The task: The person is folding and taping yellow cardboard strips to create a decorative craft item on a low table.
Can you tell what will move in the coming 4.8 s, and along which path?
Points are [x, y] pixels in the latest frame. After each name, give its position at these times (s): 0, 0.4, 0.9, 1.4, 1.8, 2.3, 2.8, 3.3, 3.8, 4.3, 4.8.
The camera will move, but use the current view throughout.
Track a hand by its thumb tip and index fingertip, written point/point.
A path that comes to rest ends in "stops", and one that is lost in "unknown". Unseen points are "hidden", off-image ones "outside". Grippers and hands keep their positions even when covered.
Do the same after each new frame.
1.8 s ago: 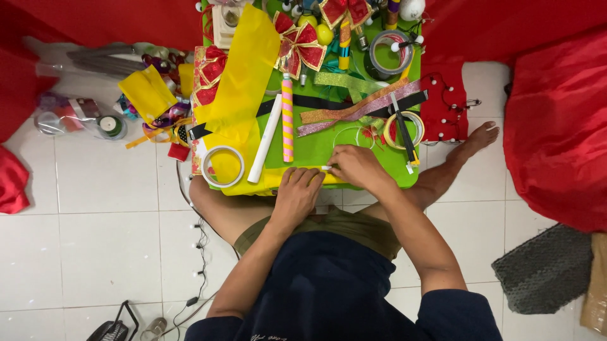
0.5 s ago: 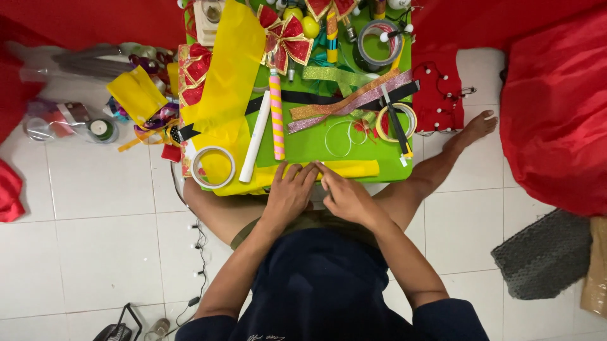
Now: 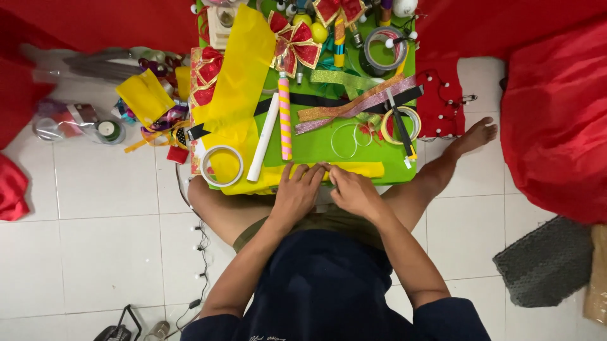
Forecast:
folded yellow sheet rolled around a tube: [322, 172] [321, 174] [324, 174] [324, 174] [326, 173] [322, 172] [325, 172] [327, 173] [327, 173] [324, 172] [309, 181]
left hand: [315, 182]/[323, 169] [316, 183]/[322, 170] [315, 182]/[323, 170] [317, 181]/[322, 172] [317, 182]/[321, 173] [316, 181]/[321, 173] [319, 181]/[322, 173] [320, 181]/[322, 172] [319, 181]/[322, 174] [324, 200]/[323, 197] [321, 189]/[321, 177]
right hand: [336, 190]/[336, 184] [341, 187]/[339, 182] [341, 187]/[341, 181] [349, 182]/[348, 179] [346, 176]/[347, 172] [340, 186]/[331, 175] [345, 178]/[343, 174] [349, 180]/[349, 177] [340, 188]/[339, 180] [336, 181]/[332, 173] [323, 197]/[324, 189]

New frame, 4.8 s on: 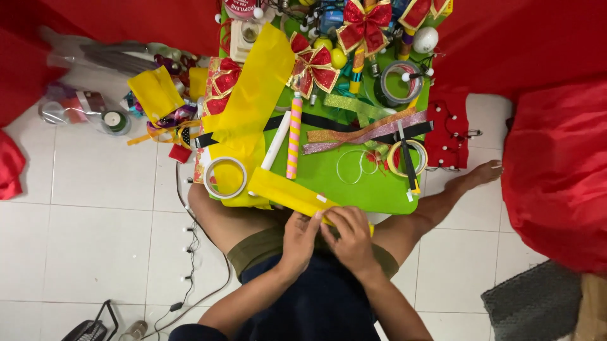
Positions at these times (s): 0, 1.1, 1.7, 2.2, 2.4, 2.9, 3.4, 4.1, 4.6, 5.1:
folded yellow sheet rolled around a tube: [309, 203] [298, 206] [297, 219] [290, 228] [295, 227] [305, 224] [304, 220] [304, 221] [305, 212] [311, 214]
left hand: [320, 212]/[321, 199] [307, 218]/[307, 204] [309, 234]/[307, 220] [306, 246]/[302, 230] [309, 243]/[306, 225] [317, 239]/[314, 216] [316, 237]/[314, 215] [316, 240]/[313, 222] [316, 237]/[314, 220] [321, 234]/[319, 216]
right hand: [321, 221]/[323, 213] [316, 219]/[318, 218] [320, 234]/[316, 234] [315, 243]/[311, 243] [318, 244]/[314, 243] [329, 240]/[322, 239] [327, 235]/[321, 235] [325, 237]/[320, 235] [323, 230]/[322, 219] [324, 229]/[328, 211]

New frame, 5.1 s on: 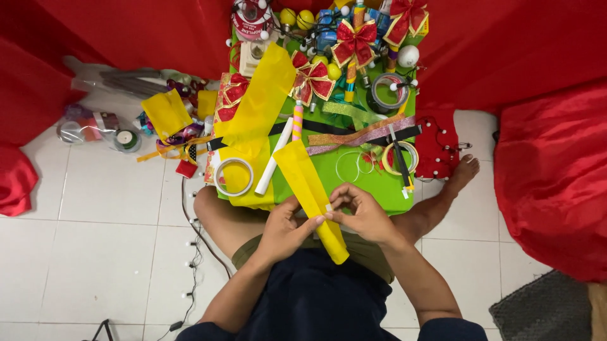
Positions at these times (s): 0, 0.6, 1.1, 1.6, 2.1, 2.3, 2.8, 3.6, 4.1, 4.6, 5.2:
right hand: [326, 216]/[329, 199] [328, 213]/[328, 195] [322, 212]/[321, 210] [321, 209]/[322, 208] [320, 210]/[320, 209] [320, 210]/[320, 209] [326, 216]/[323, 199] [326, 218]/[321, 186] [327, 225]/[323, 198] [326, 214]/[324, 190] [323, 210]/[334, 197]

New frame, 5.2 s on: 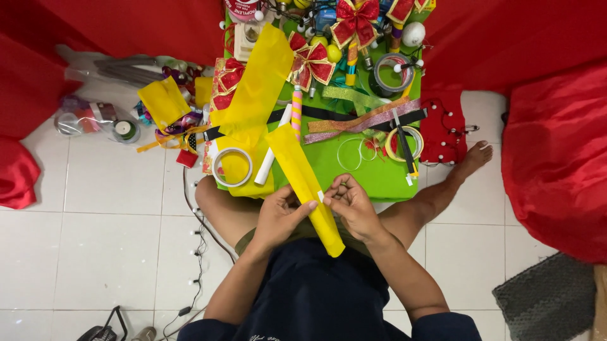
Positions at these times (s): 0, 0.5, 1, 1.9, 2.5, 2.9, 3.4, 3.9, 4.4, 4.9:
folded yellow sheet rolled around a tube: [307, 190] [308, 192] [320, 198] [318, 185] stops
left hand: [318, 204]/[312, 188] [318, 205]/[313, 191] [322, 211]/[313, 180] [317, 205]/[314, 187] [323, 213]/[314, 193] [325, 214]/[316, 193] [323, 214]/[314, 193] stops
right hand: [324, 200]/[334, 186] [328, 203]/[336, 187] [322, 189]/[319, 174] [334, 198]/[339, 180] [333, 202]/[332, 200] [334, 201]/[332, 200] [333, 200]/[330, 199] [333, 199]/[331, 199] [331, 198]/[332, 198] [340, 194]/[339, 195]

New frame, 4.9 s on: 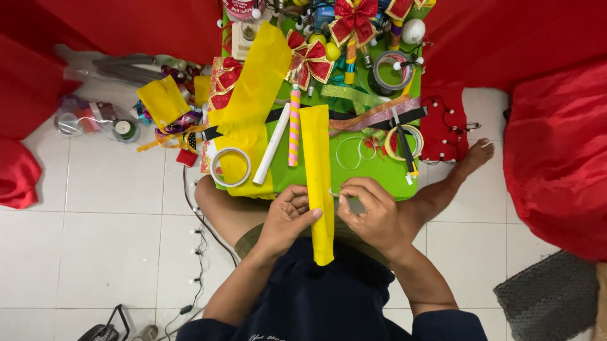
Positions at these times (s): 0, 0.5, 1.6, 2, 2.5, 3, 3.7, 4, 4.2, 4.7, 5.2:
folded yellow sheet rolled around a tube: [319, 185] [290, 171] [290, 161] [295, 152] [256, 156] [263, 164] [280, 169] stops
left hand: [321, 211]/[315, 191] [292, 199]/[284, 182] [295, 186]/[287, 169] [301, 174]/[295, 160] [275, 172]/[262, 156] [282, 185]/[269, 168] [291, 183]/[277, 159] [293, 184]/[279, 161] [297, 184]/[285, 162] [303, 182]/[289, 160] [310, 187]/[296, 160]
right hand: [342, 194]/[340, 195] [442, 174]/[442, 170] [411, 188]/[412, 179] [340, 190]/[333, 172] [306, 203]/[318, 186] [302, 198]/[309, 183] [320, 191]/[318, 174] [322, 191]/[318, 179] [323, 193]/[318, 183] [319, 197]/[321, 176] [313, 198]/[319, 168]

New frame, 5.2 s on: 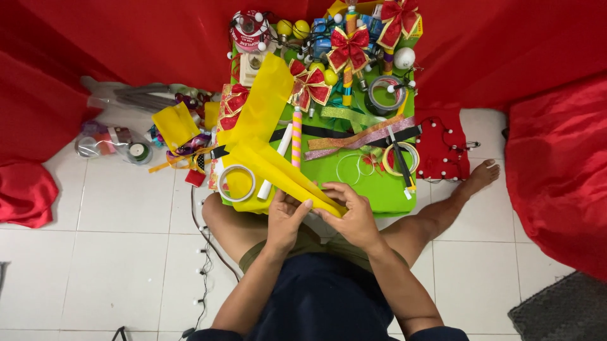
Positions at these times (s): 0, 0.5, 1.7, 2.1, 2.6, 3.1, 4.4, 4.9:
folded yellow sheet rolled around a tube: [287, 181] [284, 183] [287, 186] [289, 190] [287, 195] [287, 203] [294, 203] [320, 214]
left hand: [314, 201]/[301, 176] [298, 199]/[293, 182] [304, 203]/[297, 182] [307, 205]/[298, 187] [312, 209]/[298, 193] [314, 226]/[308, 204] [311, 222]/[308, 196] [317, 223]/[322, 191]
right hand: [317, 211]/[322, 183] [316, 215]/[320, 189] [320, 205]/[320, 192] [315, 220]/[319, 194] [315, 219]/[320, 197] [317, 227]/[320, 203] [321, 226]/[322, 210] [336, 212]/[312, 218]

